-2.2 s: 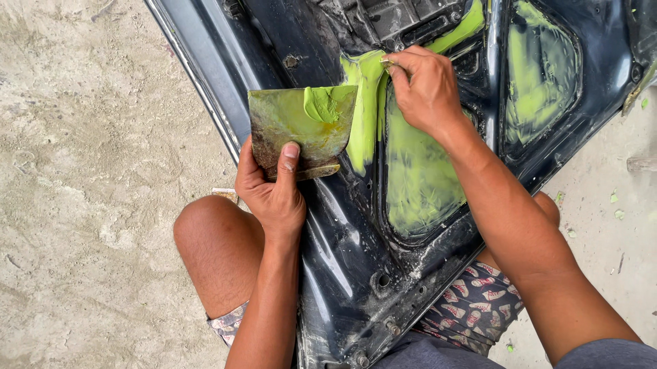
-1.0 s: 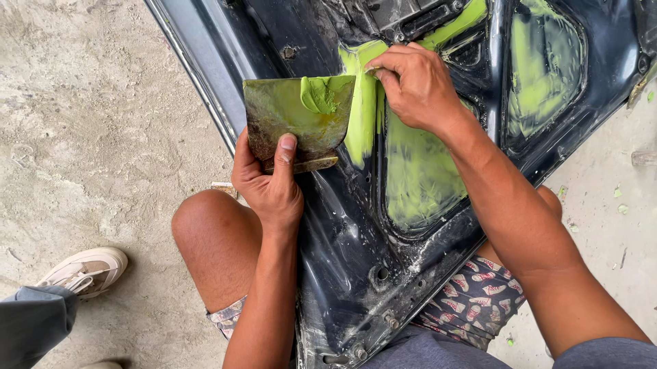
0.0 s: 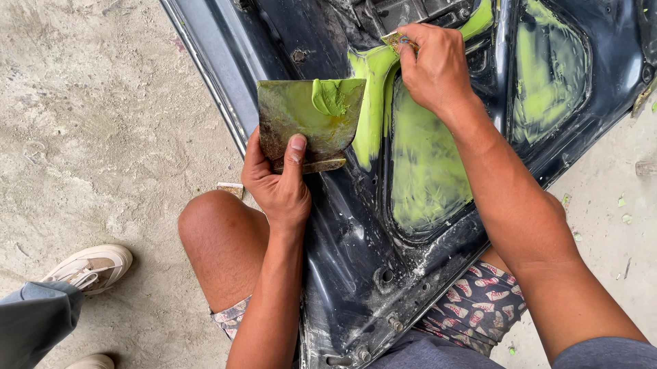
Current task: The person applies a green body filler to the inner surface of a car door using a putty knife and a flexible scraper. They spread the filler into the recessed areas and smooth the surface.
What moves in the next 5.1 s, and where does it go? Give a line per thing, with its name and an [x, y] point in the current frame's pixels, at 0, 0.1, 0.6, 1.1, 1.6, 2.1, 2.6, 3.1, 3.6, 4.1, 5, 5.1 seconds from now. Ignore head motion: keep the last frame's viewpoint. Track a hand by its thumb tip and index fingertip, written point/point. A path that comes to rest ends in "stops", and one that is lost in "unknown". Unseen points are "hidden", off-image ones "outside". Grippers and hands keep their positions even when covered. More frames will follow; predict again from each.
small flexible scraper: [394, 40] [391, 44] [378, 68] [375, 114] [380, 152] [409, 45] [386, 53] [379, 115] [390, 91] [390, 143] [378, 49] [373, 67]
right hand: [399, 46]/[394, 33] [394, 49]/[391, 38] [384, 70]/[373, 63] [388, 114]/[372, 111] [393, 149]/[375, 149] [418, 49]/[409, 39] [396, 56]/[387, 47] [397, 110]/[377, 115] [402, 91]/[384, 91] [401, 140]/[385, 142] [397, 54]/[381, 47] [386, 67]/[367, 66]

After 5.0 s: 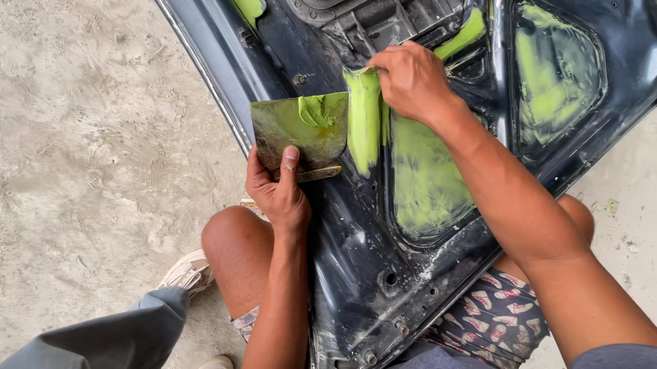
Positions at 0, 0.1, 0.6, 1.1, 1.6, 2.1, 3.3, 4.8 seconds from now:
wide metal putty knife with a narrow grip strip: [300, 135] [297, 136] [302, 135] [302, 135] [299, 136] [297, 134] [303, 132] [319, 135]
small flexible scraper: [368, 70] [363, 85] [372, 109] [379, 158] [380, 111] [387, 142] [612, 202] hidden
left hand: [289, 149]/[276, 136] [288, 149]/[276, 138] [290, 148]/[281, 138] [291, 147]/[280, 135] [287, 149]/[275, 139] [289, 143]/[270, 134] [296, 148]/[275, 134] [309, 145]/[293, 131]
right hand: [385, 72]/[370, 67] [375, 84]/[359, 85] [393, 102]/[367, 110] [396, 154]/[378, 158] [395, 114]/[377, 110] [398, 141]/[380, 142] [628, 206]/[635, 185] outside

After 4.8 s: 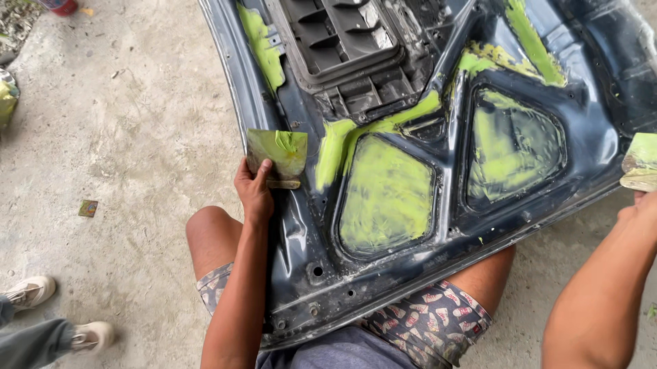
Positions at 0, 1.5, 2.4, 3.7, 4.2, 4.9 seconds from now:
wide metal putty knife with a narrow grip strip: [277, 157] [275, 160] [271, 161] [263, 161] [262, 160] [296, 160]
metal putty knife with a thick crusted handle: [641, 162] [357, 104] [331, 114] [320, 118] [314, 133] [362, 171]
left hand: [268, 160]/[262, 152] [268, 166]/[261, 157] [264, 167]/[258, 157] [252, 166]/[251, 158] [252, 167]/[250, 159] [289, 170]/[275, 151]
right hand: outside [367, 118]/[370, 108] [350, 122]/[343, 113] [327, 122]/[340, 103] [322, 139]/[334, 122] [376, 183]/[388, 173]

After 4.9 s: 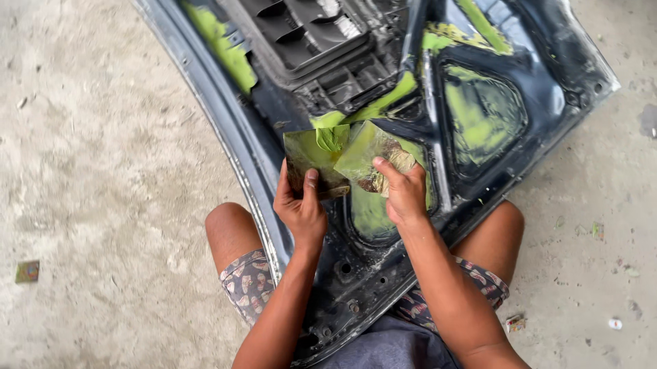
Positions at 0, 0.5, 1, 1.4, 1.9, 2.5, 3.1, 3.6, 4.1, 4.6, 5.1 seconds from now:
wide metal putty knife with a narrow grip strip: [316, 159] [408, 164] [481, 191] [513, 227] [467, 200] [471, 208] [465, 209] [420, 242] [418, 215] [436, 203] [470, 224]
metal putty knife with a thick crusted handle: [374, 159] [439, 168] [511, 206] [556, 250] [502, 232] [519, 214] [511, 206] [496, 190] [543, 220] [559, 193] [526, 212]
left hand: [311, 170]/[290, 154] [396, 176]/[387, 153] [472, 194]/[475, 167] [507, 227]/[509, 203] [457, 203]/[450, 174] [460, 216]/[458, 188] [455, 213]/[454, 186] [440, 225]/[435, 234] [397, 194]/[393, 199] [415, 194]/[405, 204] [459, 210]/[453, 215]
right hand: [386, 169]/[396, 157] [432, 173]/[445, 163] [497, 200]/[508, 193] [551, 241]/[567, 237] [502, 238]/[511, 231] [522, 209]/[524, 211] [512, 206]/[515, 202] [497, 190]/[516, 166] [549, 216]/[557, 178] [578, 206]/[589, 193] [518, 215]/[521, 211]

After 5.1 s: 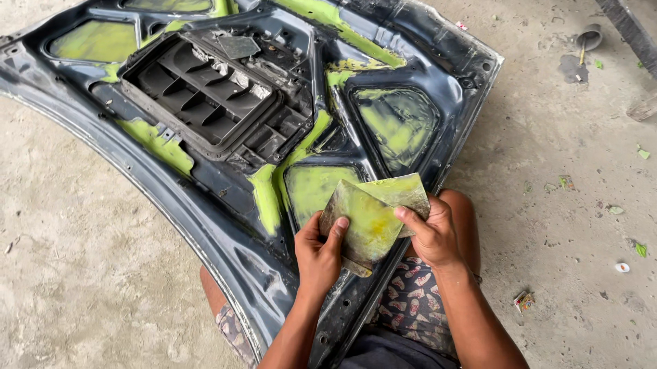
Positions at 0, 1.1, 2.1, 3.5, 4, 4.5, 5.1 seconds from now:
wide metal putty knife with a narrow grip strip: [361, 225] [356, 228] [390, 214] [380, 223] [401, 251] [364, 271] [317, 295]
metal putty knife with a thick crusted handle: [400, 200] [406, 227] [448, 230] [429, 200] [555, 220] [531, 248] [348, 280]
left hand: [347, 217]/[347, 223] [334, 220]/[333, 222] [376, 214]/[377, 200] [358, 216]/[361, 205] [388, 242]/[371, 252] [347, 261]/[346, 270] [317, 284]/[322, 267]
right hand: [395, 205]/[397, 200] [404, 229]/[389, 221] [457, 225]/[464, 196] [459, 214]/[448, 202] [582, 232]/[585, 214] [531, 271]/[532, 232] [365, 272]/[356, 253]

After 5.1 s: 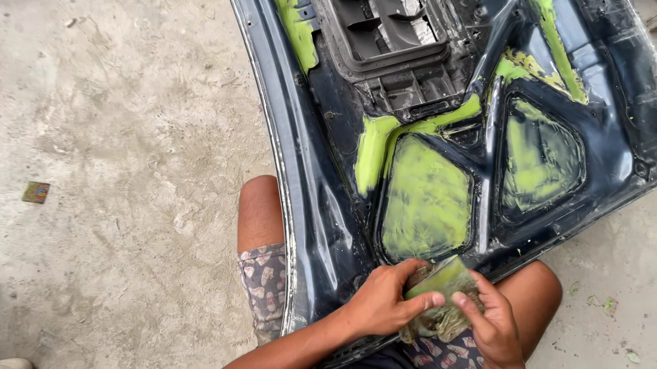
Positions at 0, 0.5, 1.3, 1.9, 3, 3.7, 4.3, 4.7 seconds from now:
wide metal putty knife with a narrow grip strip: [419, 297] [325, 268] [324, 264] [325, 263] [330, 262] [331, 262] [352, 268] [343, 274]
metal putty knife with a thick crusted handle: [446, 297] [355, 262] [353, 258] [354, 258] [361, 257] [359, 258] [377, 257] [364, 260]
left hand: [435, 292]/[431, 269] [330, 260]/[331, 260] [332, 256]/[332, 257] [332, 256]/[331, 256] [337, 256]/[334, 257] [337, 256]/[335, 256] [352, 255]/[349, 258] [340, 259]/[339, 261]
right hand: [457, 296]/[450, 268] [363, 151]/[362, 136] [369, 118]/[374, 117] [399, 91]/[389, 78] [395, 115]/[394, 109] [373, 186]/[367, 187] [439, 239]/[407, 228] [418, 189]/[400, 155]

